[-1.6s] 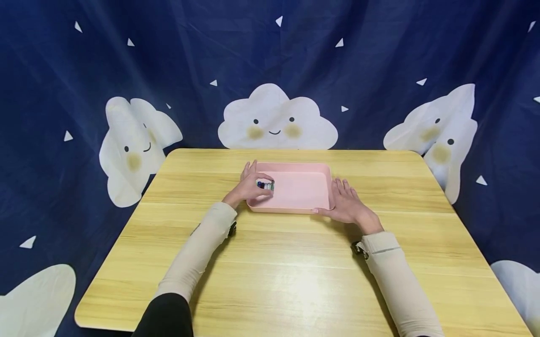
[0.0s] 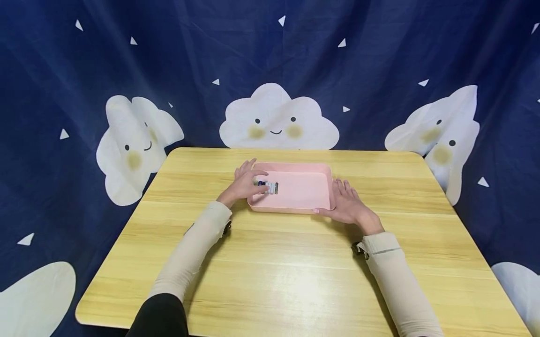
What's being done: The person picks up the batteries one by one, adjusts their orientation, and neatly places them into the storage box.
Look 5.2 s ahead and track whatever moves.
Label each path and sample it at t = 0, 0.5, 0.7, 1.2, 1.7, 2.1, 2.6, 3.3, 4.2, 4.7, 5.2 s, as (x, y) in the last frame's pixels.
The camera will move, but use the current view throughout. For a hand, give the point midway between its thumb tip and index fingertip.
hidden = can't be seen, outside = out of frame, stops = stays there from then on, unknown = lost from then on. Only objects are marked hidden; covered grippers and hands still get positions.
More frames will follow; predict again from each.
white battery: hidden (203, 233) (203, 233) (203, 233) (203, 233) (212, 248) (230, 241) (258, 191) (274, 180) (278, 182) (278, 185)
left hand: (266, 182) (232, 183) (219, 189) (198, 215) (197, 235) (210, 252) (230, 245) (257, 194) (273, 183) (277, 185) (278, 187)

